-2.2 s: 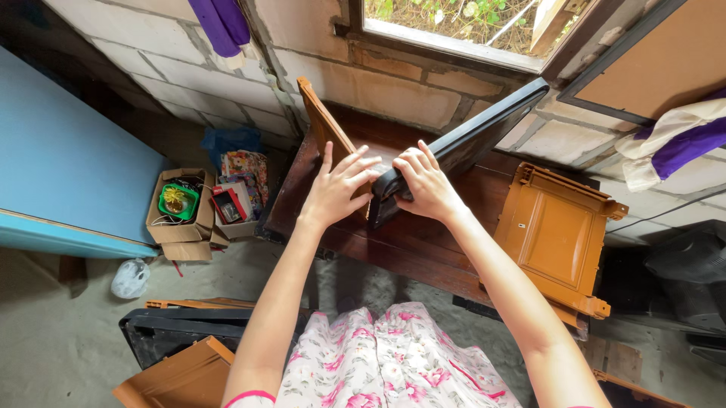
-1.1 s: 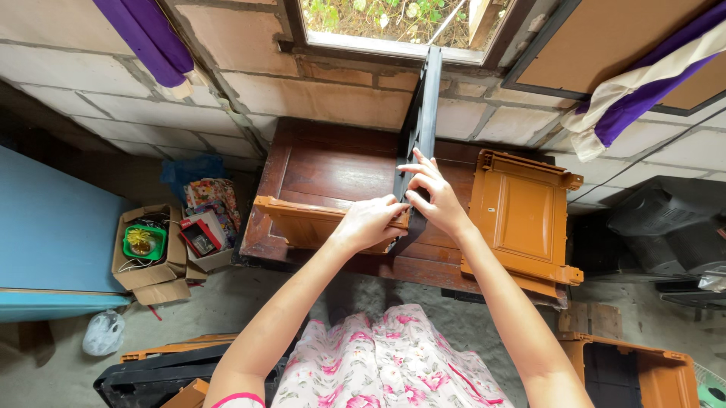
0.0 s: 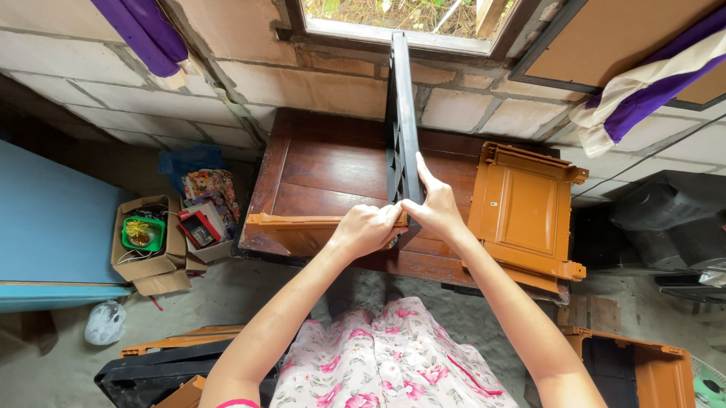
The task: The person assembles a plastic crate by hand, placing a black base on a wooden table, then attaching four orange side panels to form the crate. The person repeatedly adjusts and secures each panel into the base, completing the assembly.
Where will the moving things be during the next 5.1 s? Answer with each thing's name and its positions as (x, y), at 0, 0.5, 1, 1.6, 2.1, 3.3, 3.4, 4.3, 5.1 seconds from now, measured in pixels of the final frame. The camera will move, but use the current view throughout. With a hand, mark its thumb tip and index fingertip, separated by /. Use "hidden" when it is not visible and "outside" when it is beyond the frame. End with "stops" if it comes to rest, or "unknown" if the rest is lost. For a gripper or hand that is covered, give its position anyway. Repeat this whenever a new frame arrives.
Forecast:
black plastic crate base: (402, 131) (389, 125) (392, 127) (396, 129) (395, 125) (387, 127) (386, 127) (382, 126) (377, 127)
left hand: (403, 230)/(395, 210) (408, 228)/(396, 200) (410, 227)/(401, 200) (411, 228)/(404, 198) (413, 224)/(405, 197) (406, 226)/(394, 199) (406, 226)/(393, 199) stops
right hand: (406, 202)/(420, 151) (404, 190)/(416, 161) (409, 194)/(417, 162) (414, 189)/(421, 159) (416, 189)/(415, 162) (405, 189)/(405, 162) stops

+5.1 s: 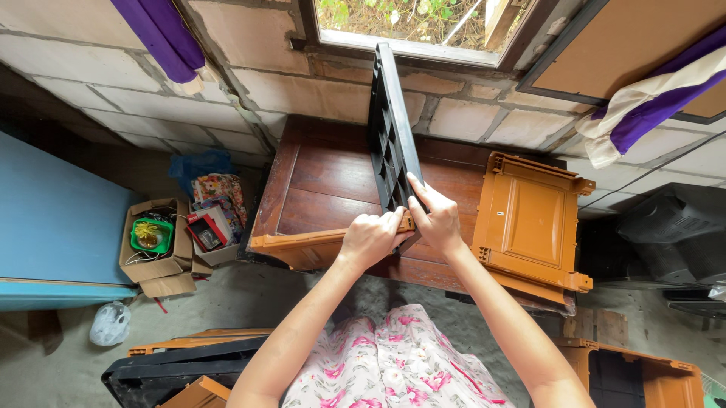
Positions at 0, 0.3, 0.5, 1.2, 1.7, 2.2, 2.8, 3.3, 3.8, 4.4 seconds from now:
black plastic crate base: (391, 138) (393, 139) (391, 139) (402, 146) (395, 145) (404, 150) (417, 154) (414, 180) (403, 201) (398, 207)
orange plastic side panel: (326, 247) (327, 254) (326, 252) (327, 249) (324, 247) (320, 245) (305, 243) (297, 230) (309, 229) (326, 223)
left hand: (410, 233)/(400, 207) (412, 233)/(398, 208) (409, 235)/(397, 209) (380, 235)/(380, 215) (375, 234)/(371, 219) (372, 231)/(367, 215) (352, 234)/(342, 220) (352, 216)/(339, 207) (361, 220)/(347, 211) (365, 221)/(357, 209)
right hand: (413, 198)/(413, 174) (414, 197)/(413, 173) (414, 198)/(414, 174) (428, 194)/(439, 165) (418, 191)/(422, 165) (418, 229)/(445, 184) (451, 218)/(471, 178) (445, 244)/(478, 215) (430, 267)/(462, 258) (433, 268)/(445, 276)

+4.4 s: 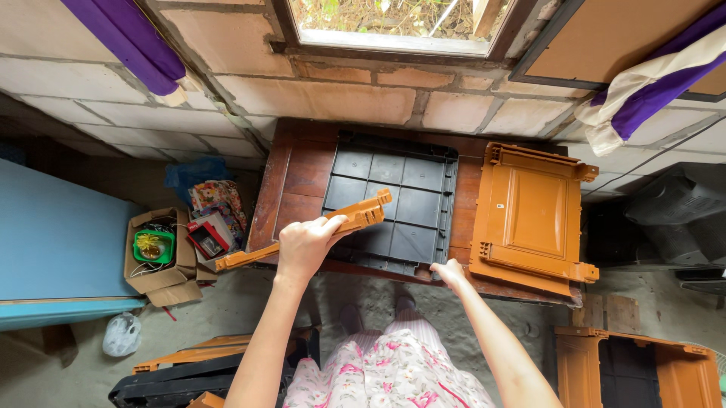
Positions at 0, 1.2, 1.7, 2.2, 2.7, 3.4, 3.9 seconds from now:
orange plastic side panel: (309, 233) (386, 216) (463, 224) (532, 244) (538, 238) stops
left hand: (348, 229)/(339, 218) (333, 262)/(357, 219) (400, 252)/(402, 211) (475, 257)/(475, 224) (480, 230)/(491, 206) (471, 254)/(464, 230) (378, 280)/(376, 253)
right hand: (430, 266)/(444, 272) (483, 251)/(476, 247) (565, 264)/(559, 256) (626, 289)/(627, 280) (617, 291)/(623, 289) (569, 286)/(612, 276) (465, 280)/(473, 259)

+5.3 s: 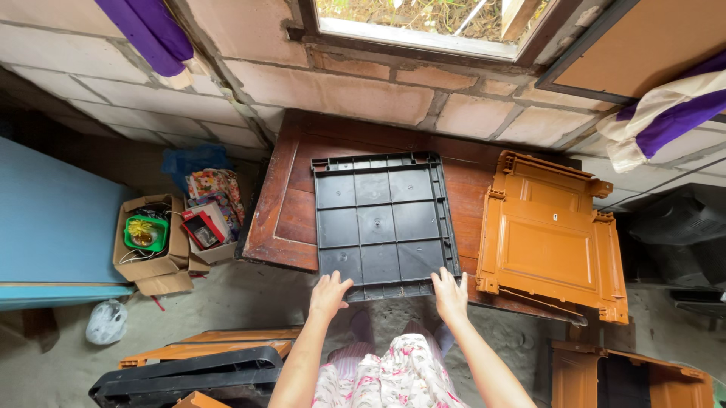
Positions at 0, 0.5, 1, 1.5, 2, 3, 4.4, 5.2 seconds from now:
black plastic crate base: (380, 224) (375, 221) (379, 219) (382, 215) (385, 235) (384, 232) (427, 220) (425, 188)
left hand: (343, 305)/(348, 285) (354, 304)/(355, 283) (397, 299)/(388, 288) (347, 274)/(346, 256) (375, 297)/(372, 293) (319, 272)/(300, 255) (318, 189)/(313, 205) (339, 147)/(336, 159)
right hand: (443, 287)/(434, 272) (448, 276)/(441, 262) (422, 290)/(439, 262) (425, 275)/(451, 247) (432, 284)/(452, 261) (444, 272)/(469, 241) (535, 240)/(538, 241) (544, 181)/(546, 178)

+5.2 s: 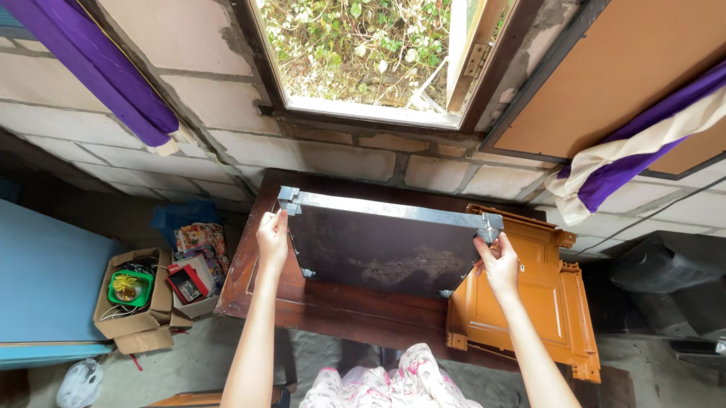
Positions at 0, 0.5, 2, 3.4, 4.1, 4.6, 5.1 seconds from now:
black plastic crate base: (383, 244) (392, 221) (363, 261) (353, 274) (357, 268) (348, 275) (349, 276)
left hand: (285, 212)/(285, 221) (291, 183)/(293, 180) (267, 257)/(282, 248) (289, 306)/(275, 278) (291, 295)/(271, 273) (285, 299)/(266, 278) (308, 302)/(291, 267)
right hand: (477, 241)/(482, 237) (488, 220)/(491, 216) (468, 282)/(461, 276) (398, 320)/(413, 308) (399, 311)/(419, 301) (397, 318)/(419, 301) (418, 314)/(439, 296)

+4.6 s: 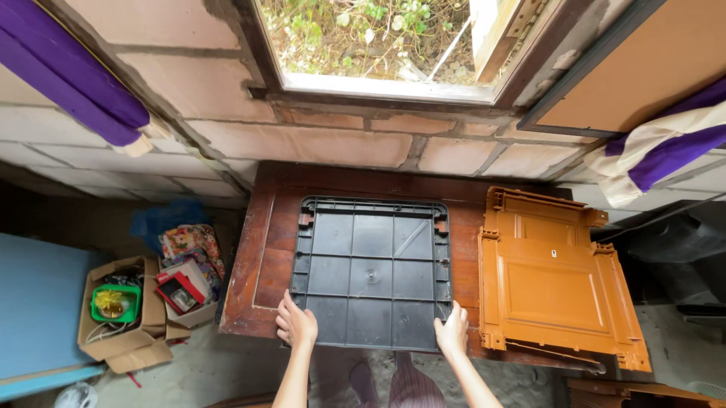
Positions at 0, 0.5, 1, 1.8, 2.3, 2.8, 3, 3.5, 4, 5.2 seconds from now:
orange plastic side panel: (556, 296) (556, 296) (556, 296) (574, 289) (574, 294) (573, 283) (570, 280) (523, 286) (439, 277) (340, 274)
left hand: (308, 310)/(284, 290) (335, 312)/(312, 276) (427, 319)/(414, 279) (514, 308)/(482, 296) (508, 305)/(487, 306) (495, 298)/(485, 300) (490, 296)/(479, 299) (443, 305)/(436, 313) (359, 315)/(357, 318) (257, 313)/(262, 318)
right hand: (434, 318)/(456, 297) (460, 314)/(480, 292) (553, 336)/(577, 320) (620, 310)/(659, 303) (645, 304)/(648, 312) (655, 297)/(648, 303) (653, 291)/(644, 293) (606, 286)/(596, 286) (520, 271)/(518, 262) (425, 253)/(415, 235)

